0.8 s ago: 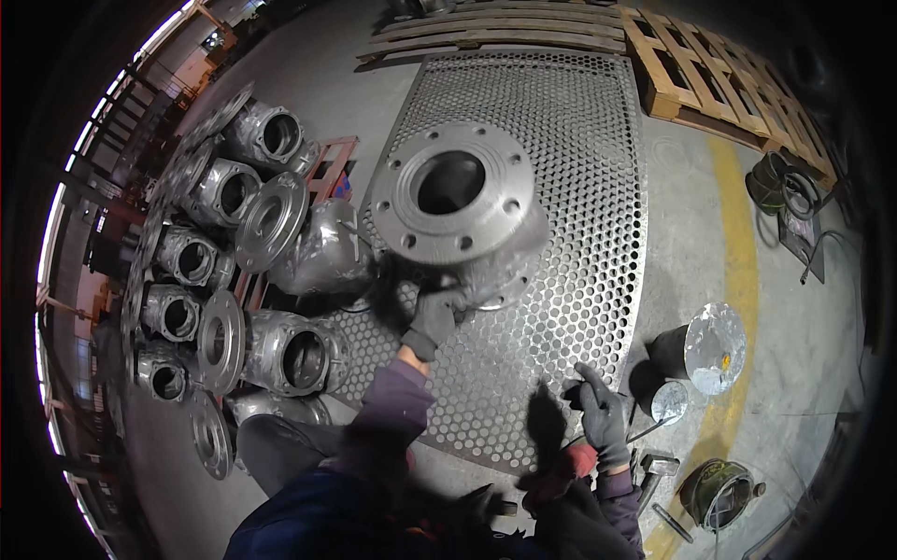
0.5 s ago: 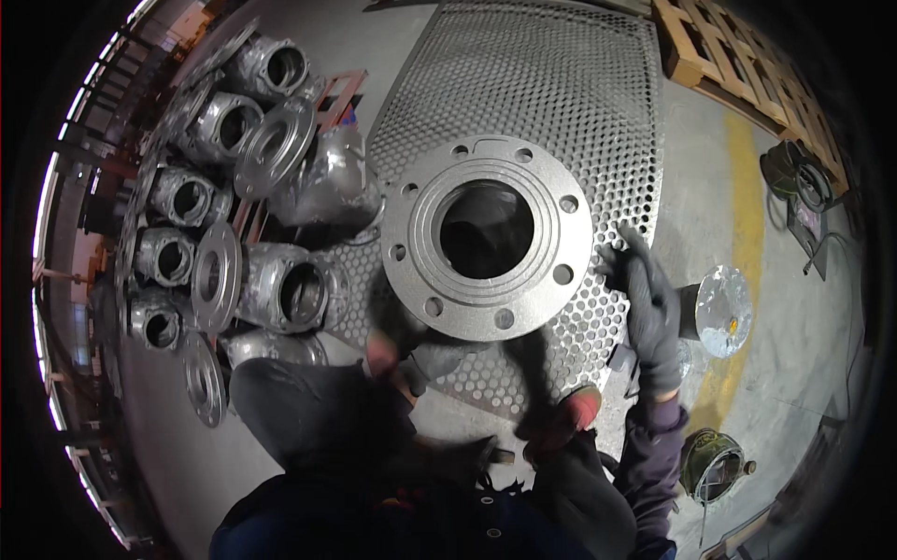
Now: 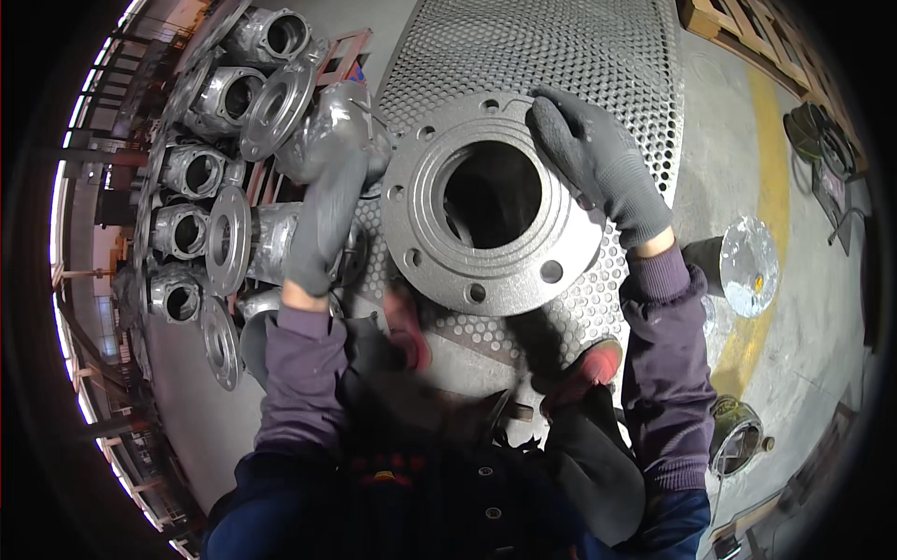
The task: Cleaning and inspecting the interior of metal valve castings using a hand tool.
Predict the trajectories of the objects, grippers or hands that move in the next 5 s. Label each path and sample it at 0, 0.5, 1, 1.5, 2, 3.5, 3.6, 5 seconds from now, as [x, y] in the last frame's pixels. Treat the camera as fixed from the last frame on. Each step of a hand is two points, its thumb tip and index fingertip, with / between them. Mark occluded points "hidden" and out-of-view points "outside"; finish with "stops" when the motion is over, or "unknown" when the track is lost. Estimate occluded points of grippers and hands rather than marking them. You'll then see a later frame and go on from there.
flanged metal valve casting: [491, 206] [536, 292] [552, 356] [541, 368] [531, 352] [515, 246] [511, 245] [519, 268]
left hand: [374, 153]/[399, 153] [476, 190]/[475, 202] [537, 399]/[560, 348] [562, 386]/[566, 336] [514, 340]/[536, 323] [475, 246]/[492, 170] [468, 247]/[488, 178] [541, 204]/[588, 174]
right hand: [543, 112]/[543, 92] [608, 220]/[602, 174] [648, 410]/[669, 374] [594, 444]/[609, 420] [586, 440]/[590, 416] [575, 341]/[569, 337] [568, 341]/[562, 338] [500, 347]/[489, 345]

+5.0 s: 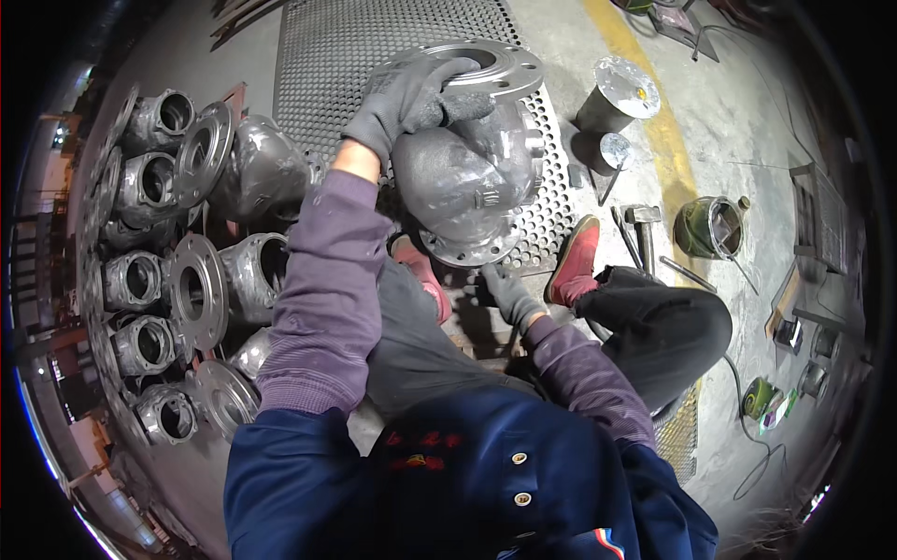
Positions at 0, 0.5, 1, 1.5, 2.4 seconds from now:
flanged metal valve casting: [465, 157] [466, 166] [462, 164] [474, 145] [472, 124]
thin metal scraper blade: [476, 277] [506, 282] [534, 278] hidden hidden
flat putty applicator stick: [612, 183] [612, 183] [612, 183] [612, 183] [641, 123]
left hand: [458, 97]/[478, 61] [454, 82]/[474, 71] [459, 89]/[457, 71] [444, 108]/[445, 68] [460, 123]/[457, 73]
right hand: [484, 264]/[475, 272] [515, 273]/[507, 278] [542, 277]/[531, 284] [612, 204]/[625, 207] [650, 140]/[647, 125]

